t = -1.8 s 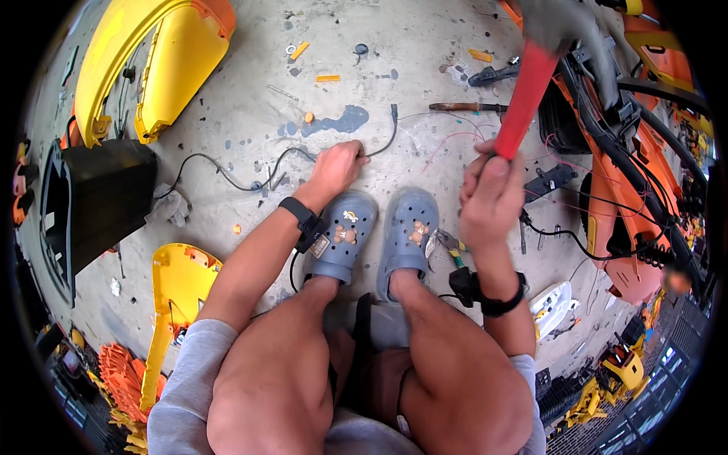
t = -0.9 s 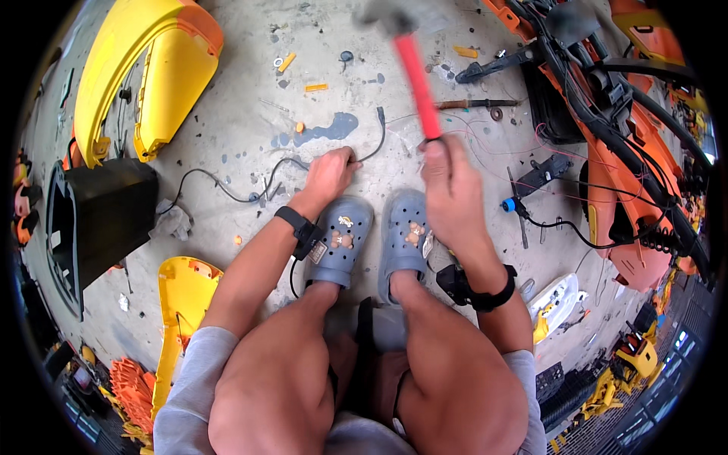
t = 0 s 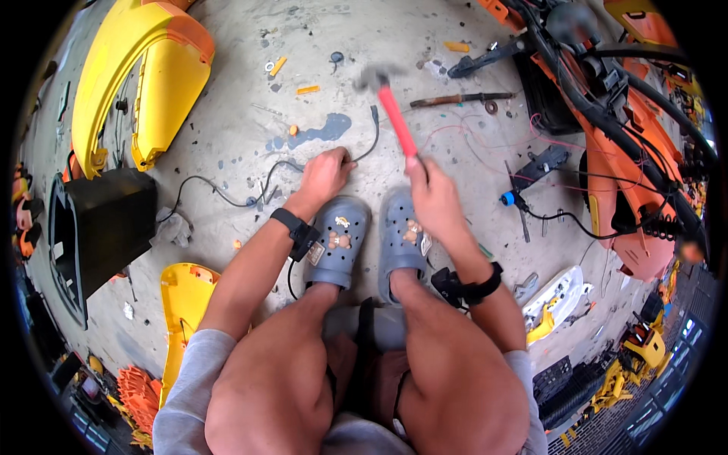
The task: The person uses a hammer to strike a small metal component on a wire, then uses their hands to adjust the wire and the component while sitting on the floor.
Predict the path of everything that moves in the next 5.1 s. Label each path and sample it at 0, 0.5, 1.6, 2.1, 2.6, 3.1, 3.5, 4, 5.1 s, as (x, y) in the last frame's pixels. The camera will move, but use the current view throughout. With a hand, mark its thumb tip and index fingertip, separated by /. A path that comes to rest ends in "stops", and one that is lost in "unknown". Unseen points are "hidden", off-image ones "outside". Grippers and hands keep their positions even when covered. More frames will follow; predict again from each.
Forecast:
red-handled claw hammer: (395, 117) (412, 123) (447, 187) stops
black cable with gray connector: (370, 149) (367, 148) (376, 186) (397, 207) (385, 207) (383, 213) (382, 211) (389, 213) (396, 216)
left hand: (354, 166)/(345, 164) (353, 163)/(345, 161) (354, 189)/(353, 198) (387, 219)/(384, 205) (374, 209)/(369, 212) (374, 216)/(370, 214) (370, 214)/(369, 215) (376, 215)/(376, 216) (391, 219)/(386, 214)
right hand: (413, 161)/(417, 165) (422, 164)/(428, 171) (433, 192)/(418, 190) (430, 183)/(418, 191) (467, 185)/(451, 190) (460, 188)/(445, 190) (455, 187)/(442, 189) (432, 224)/(428, 204) (418, 223)/(411, 209)

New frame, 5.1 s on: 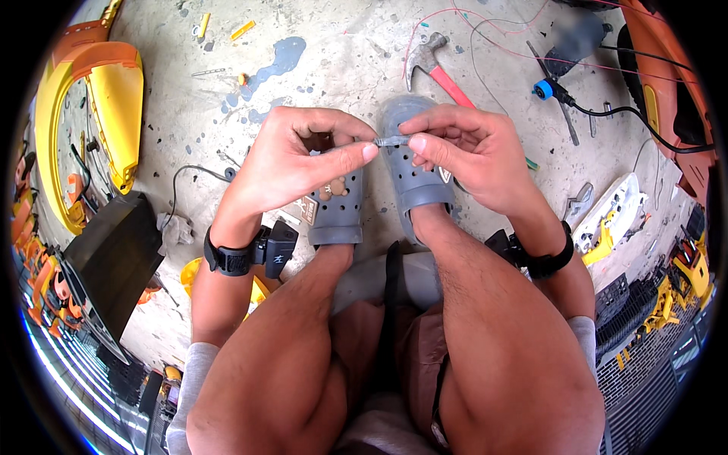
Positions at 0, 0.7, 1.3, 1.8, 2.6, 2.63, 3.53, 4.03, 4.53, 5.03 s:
black cable with gray connector: (382, 142) (390, 155) (377, 150) (374, 153) (366, 134) (366, 134) (384, 119) stops
left hand: (373, 150)/(369, 142) (377, 167)/(380, 158) (370, 160)/(374, 159) (367, 161)/(364, 158) (358, 147)/(352, 149) (359, 148)/(353, 150) (378, 135)/(373, 147) (376, 134)/(369, 151) stops
right hand: (417, 145)/(404, 128) (418, 152)/(395, 147) (405, 151)/(386, 141) (407, 150)/(359, 106) (431, 95)/(415, 89) (431, 91)/(415, 87) (394, 136)/(402, 137) (392, 159)/(384, 140) (389, 164)/(387, 148) (386, 168)/(372, 130)

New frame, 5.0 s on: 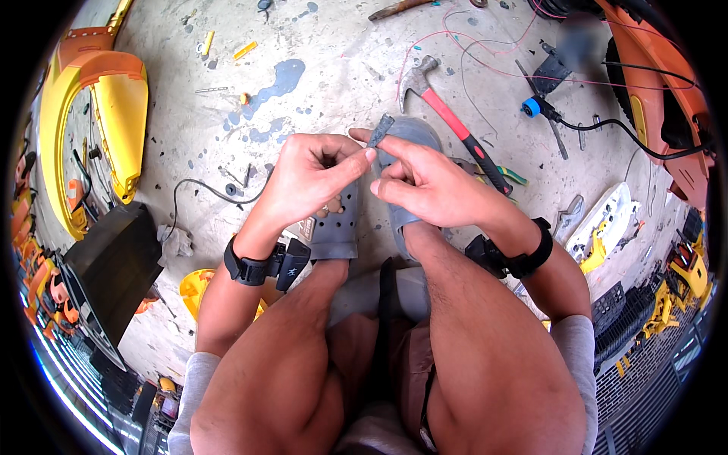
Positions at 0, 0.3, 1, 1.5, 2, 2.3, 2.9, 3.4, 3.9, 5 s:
red-handled claw hammer: (448, 116) (448, 116) (448, 116) (448, 116) (445, 114) (454, 112) (409, 51) (380, 64) (377, 62) (421, 29)
black cable with gray connector: (375, 138) (375, 136) (374, 152) (367, 141) (303, 72) (300, 97) (313, 86) (319, 80) (321, 81) (318, 88)
left hand: (367, 156)/(360, 169) (365, 153)/(359, 165) (361, 166)/(360, 165) (353, 145)/(358, 153) (321, 93)/(298, 68) (309, 125)/(288, 122) (325, 119)/(310, 124) (322, 112)/(314, 117) (325, 113)/(319, 114) (316, 116)/(312, 116)
right hand: (379, 187)/(366, 151) (382, 186)/(359, 139) (405, 142)/(399, 130) (391, 145)/(387, 138) (467, 146)/(477, 128) (470, 149)/(479, 141) (438, 105)/(443, 130) (415, 92)/(432, 107) (408, 80)/(429, 101) (461, 80)/(474, 111)

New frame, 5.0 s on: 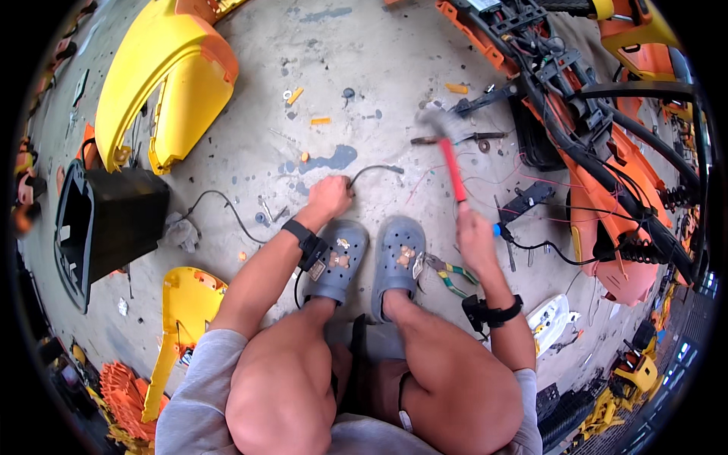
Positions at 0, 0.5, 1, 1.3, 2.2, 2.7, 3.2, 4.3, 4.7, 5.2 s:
red-handled claw hammer: (452, 167) (459, 169) (502, 175) (441, 183) (470, 189) (455, 202) (419, 212) (434, 203) (431, 214) (419, 202)
black cable with gray connector: (361, 172) (365, 171) (366, 172) (363, 174) (365, 173) (375, 171) (367, 173) (371, 170) (372, 171) (361, 172)
right hand: (462, 206)/(462, 227) (457, 215)/(446, 234) (465, 216)/(454, 233) (450, 218)/(449, 226) (462, 233)/(454, 251) (458, 230)/(455, 247) (438, 232)/(443, 239) (444, 232)/(443, 240) (441, 239)/(445, 248) (438, 233)/(443, 245)

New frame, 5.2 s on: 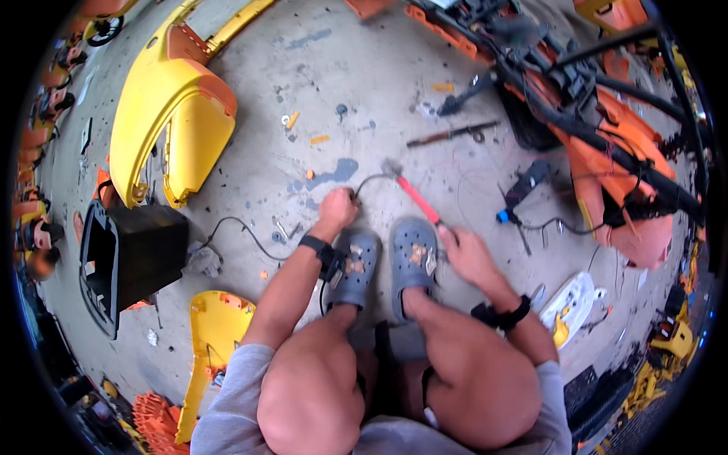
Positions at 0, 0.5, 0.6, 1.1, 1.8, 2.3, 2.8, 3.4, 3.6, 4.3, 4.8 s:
red-handled claw hammer: (419, 200) (468, 165) (440, 198) (423, 196) (429, 209) (432, 187) (441, 169) (434, 209) (450, 174) (465, 213) (466, 209)
black cable with gray connector: (364, 182) (366, 178) (374, 178) (368, 180) (371, 180) (366, 179) (367, 177) (370, 179) (366, 177) (386, 178) (396, 221)
left hand: (357, 201)/(352, 200) (359, 202)/(354, 201) (366, 200)/(360, 200) (360, 195)/(355, 194) (363, 200)/(358, 199) (356, 199)/(351, 198) (360, 200)/(355, 200) (362, 199)/(357, 198) (358, 200)/(353, 201) (381, 188)/(380, 174) (386, 219)/(384, 219)
right hand: (442, 227)/(451, 238) (463, 213)/(459, 224) (454, 225)/(457, 234) (444, 221)/(453, 230) (447, 230)/(451, 238) (450, 220)/(456, 230) (449, 220)/(450, 231) (455, 228)/(461, 239) (457, 223)/(453, 235) (477, 243)/(484, 233) (441, 236)/(443, 223)

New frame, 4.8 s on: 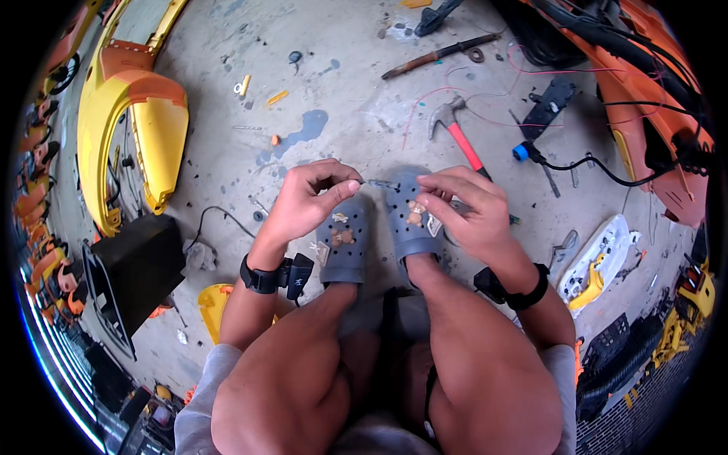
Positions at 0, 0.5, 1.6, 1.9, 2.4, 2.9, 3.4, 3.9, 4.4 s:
black cable with gray connector: (371, 182) (363, 200) (371, 211) (369, 201) (375, 198) (371, 202) (374, 197) (371, 200) (374, 205)
left hand: (356, 182)/(355, 182) (352, 194)/(352, 196) (361, 208)/(358, 206) (357, 201)/(357, 195) (366, 206)/(366, 199) (359, 205)/(367, 198) (362, 205)/(363, 190) (360, 204)/(364, 196) (362, 204)/(369, 202)
right hand: (426, 197)/(426, 179) (404, 214)/(400, 199) (394, 209)/(394, 205) (401, 211)/(400, 199) (404, 204)/(401, 197) (399, 213)/(396, 200) (396, 210)/(399, 196) (399, 209)/(398, 205) (401, 212)/(396, 209)

